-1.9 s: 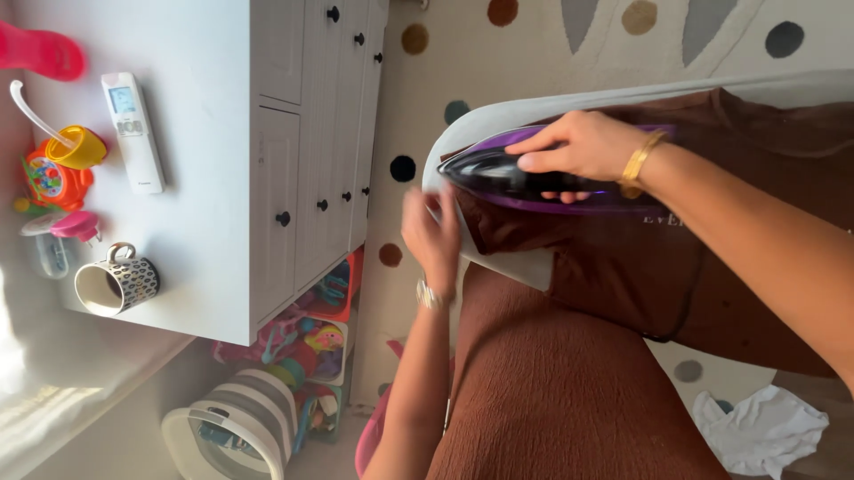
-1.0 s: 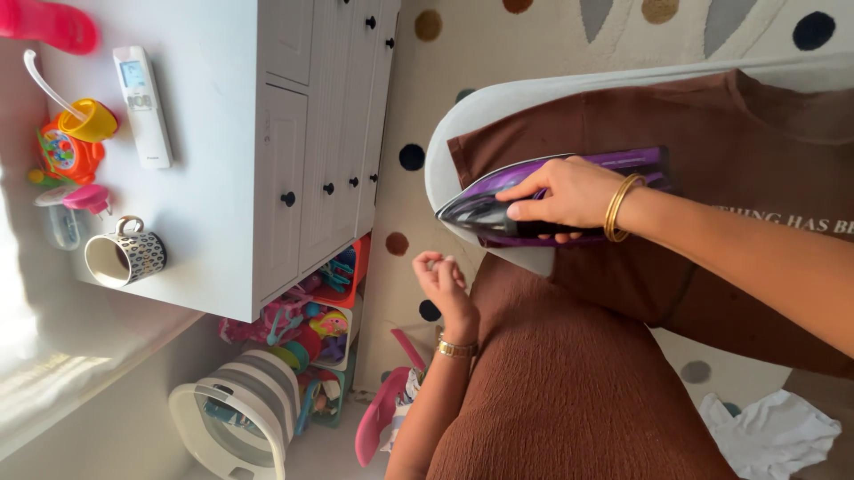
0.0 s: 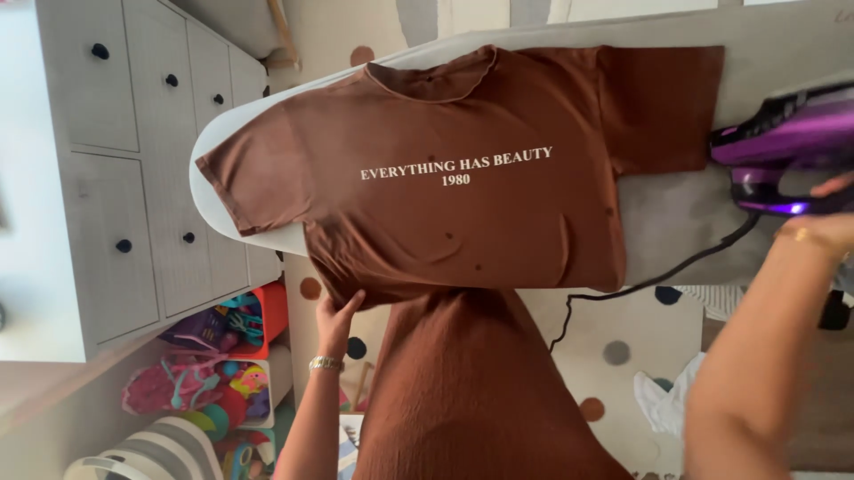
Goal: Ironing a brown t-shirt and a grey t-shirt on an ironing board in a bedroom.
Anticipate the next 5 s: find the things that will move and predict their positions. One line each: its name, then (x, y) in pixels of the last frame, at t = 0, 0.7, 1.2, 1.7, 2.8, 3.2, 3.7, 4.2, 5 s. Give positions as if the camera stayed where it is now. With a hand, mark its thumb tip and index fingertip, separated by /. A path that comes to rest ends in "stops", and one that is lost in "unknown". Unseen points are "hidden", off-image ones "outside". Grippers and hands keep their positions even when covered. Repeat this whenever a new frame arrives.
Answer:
purple and black steam iron: (794, 149) (755, 182) (755, 182) (755, 182) (755, 182) (755, 182) (755, 182) (755, 182) (836, 199)
brown printed t-shirt: (460, 180) (462, 228) (446, 155) outside (476, 186) (474, 173) (467, 169) (466, 176) (456, 177)
left hand: (361, 292)/(357, 288) (305, 361)/(322, 361) outside outside (322, 100)/(316, 127) (267, 92)/(276, 114) (317, 204)/(312, 230) (300, 249)/(295, 266) (636, 276)/(653, 227)
right hand: (843, 192)/(828, 193) (599, 312)/(604, 324) unknown

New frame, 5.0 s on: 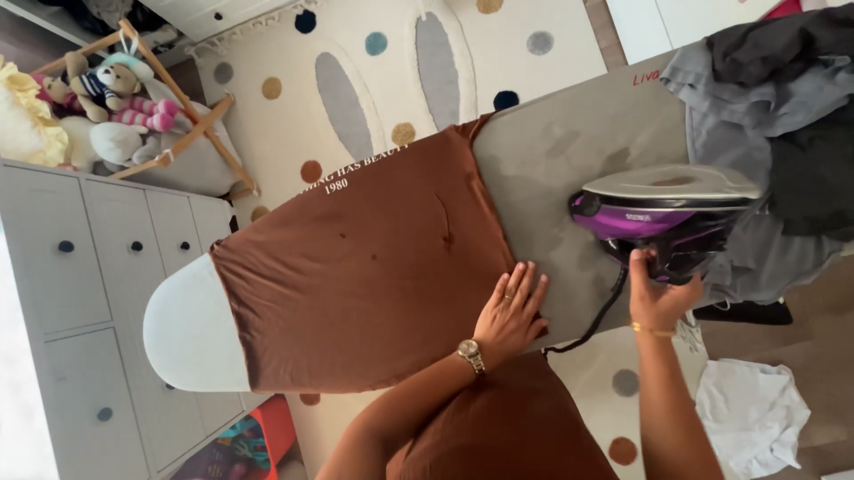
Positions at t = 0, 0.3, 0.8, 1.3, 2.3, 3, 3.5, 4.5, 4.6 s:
purple and black steam iron: (663, 224) (577, 192) (486, 282) (478, 248) (450, 202) (488, 193) (462, 221) (478, 316) (481, 320)
brown printed t-shirt: (367, 267) (367, 267) (367, 267) (367, 267) (367, 267) (367, 267) (367, 267) (392, 256) (396, 253)
left hand: (547, 323)/(544, 276) (545, 371)/(554, 321) (303, 321)/(265, 302) (272, 340)/(234, 322) (284, 386)/(277, 387) (518, 253)/(506, 250) (540, 293)/(532, 273) (268, 367)/(251, 379) (263, 367)/(255, 381)
right hand: (636, 253)/(672, 248) (605, 209)/(607, 218) (494, 233)/(493, 258) (480, 193)/(486, 219) (426, 164)/(444, 182) (453, 170)/(479, 179) (423, 222)/(454, 224) (469, 307)/(493, 317) (472, 310)/(496, 322)

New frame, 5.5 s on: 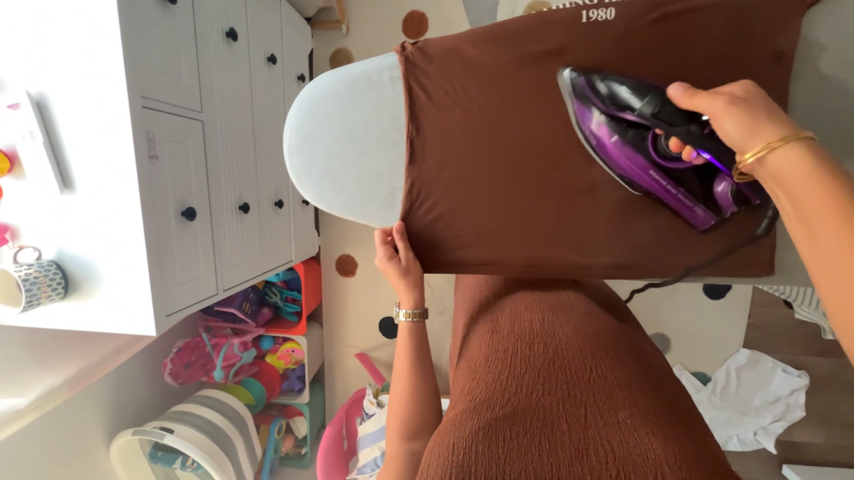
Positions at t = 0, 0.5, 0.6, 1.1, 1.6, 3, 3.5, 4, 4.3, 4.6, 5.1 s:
purple and black steam iron: (657, 144) (598, 221) (609, 240) (758, 280) (622, 249) (545, 137) (489, 127) (498, 218) (548, 251) (685, 263) outside
brown printed t-shirt: (580, 153) (589, 143) (589, 144) (592, 150) (597, 146) (599, 143) (591, 147) (594, 143) (601, 146) (606, 148) (599, 154)
left hand: (397, 224)/(401, 240) (397, 226)/(400, 241) (397, 226)/(400, 240) (401, 224)/(403, 240) (396, 223)/(400, 235) (411, 66)/(404, 78) (414, 234)/(405, 246) (398, 266)/(387, 257) (396, 268)/(387, 259) (405, 260)/(401, 258) (413, 255)/(403, 262)
right hand: (675, 88)/(670, 129) (582, 212)/(599, 232) (591, 236)/(612, 253) (751, 273)/(753, 287) (592, 253)/(618, 270) (541, 91)/(551, 127) (471, 84)/(493, 115) (470, 221)/(498, 236) (518, 265)/(557, 279) (658, 258)/(668, 272) outside

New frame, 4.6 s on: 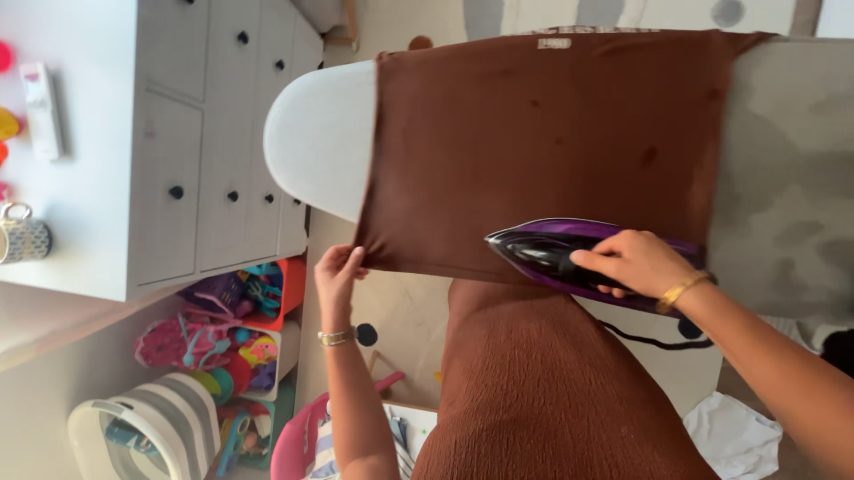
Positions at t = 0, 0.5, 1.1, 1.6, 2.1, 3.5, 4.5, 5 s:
purple and black steam iron: (594, 264) (812, 279) outside stops
brown printed t-shirt: (544, 160) (492, 156) (479, 144) (470, 107) (590, 321) outside outside outside
left hand: (358, 249)/(356, 248) (366, 246)/(358, 252) (377, 228)/(372, 239) (284, 153)/(278, 146) (762, 401)/(774, 370) outside outside unknown
right hand: (575, 260)/(588, 276) (829, 251)/(822, 274) (844, 212)/outside (746, 247)/(738, 227) outside outside outside unknown

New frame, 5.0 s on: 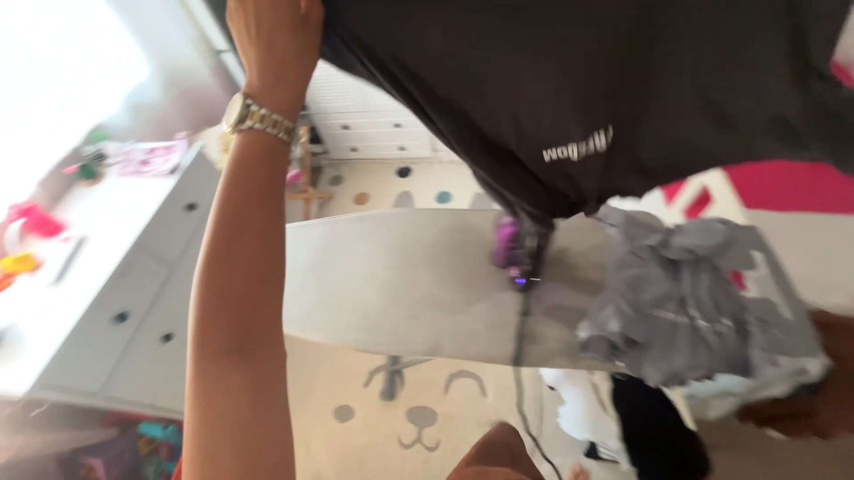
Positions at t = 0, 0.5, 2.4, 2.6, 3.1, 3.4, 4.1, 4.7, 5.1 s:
dark grey FREEDOM t-shirt: (543, 211) (297, 252) (366, 63) (366, 116) (345, 325) (344, 319) (364, 274) (325, 265) (357, 293)

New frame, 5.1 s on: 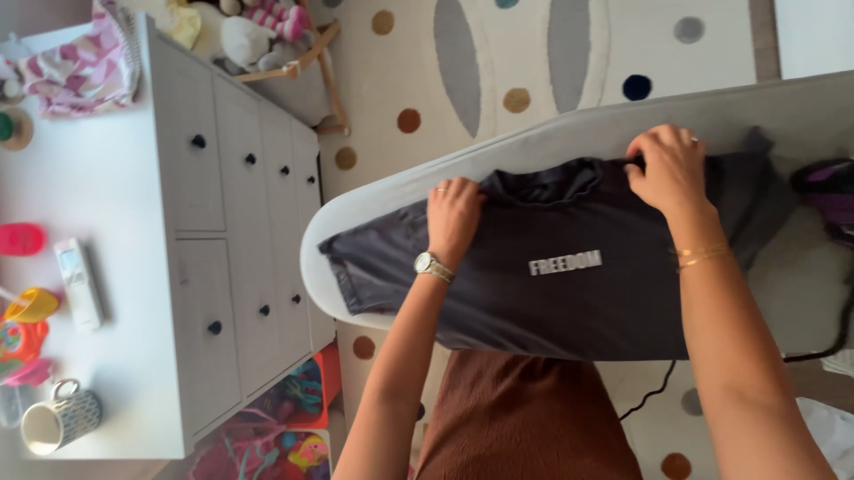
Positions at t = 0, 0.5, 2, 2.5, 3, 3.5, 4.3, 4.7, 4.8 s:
dark grey FREEDOM t-shirt: (560, 267) (573, 251) (629, 255) (659, 256) (667, 260) (645, 254) (627, 252) (628, 252) (609, 255)
left hand: (485, 196)/(475, 186) (490, 173)/(485, 159) (820, 170)/(848, 166) (836, 184)/(853, 178) (800, 137)/(806, 133) (738, 207)/(751, 176) (848, 160)/(850, 154) (757, 154)/(750, 138) (735, 154)/(718, 145)
right hand: (639, 161)/(635, 146) (675, 136)/(694, 121) (774, 238)/(785, 231) (846, 230)/outside (810, 254)/(814, 245) (810, 255)/(823, 249) (829, 254)/(835, 262) (840, 190)/outside (838, 159)/outside

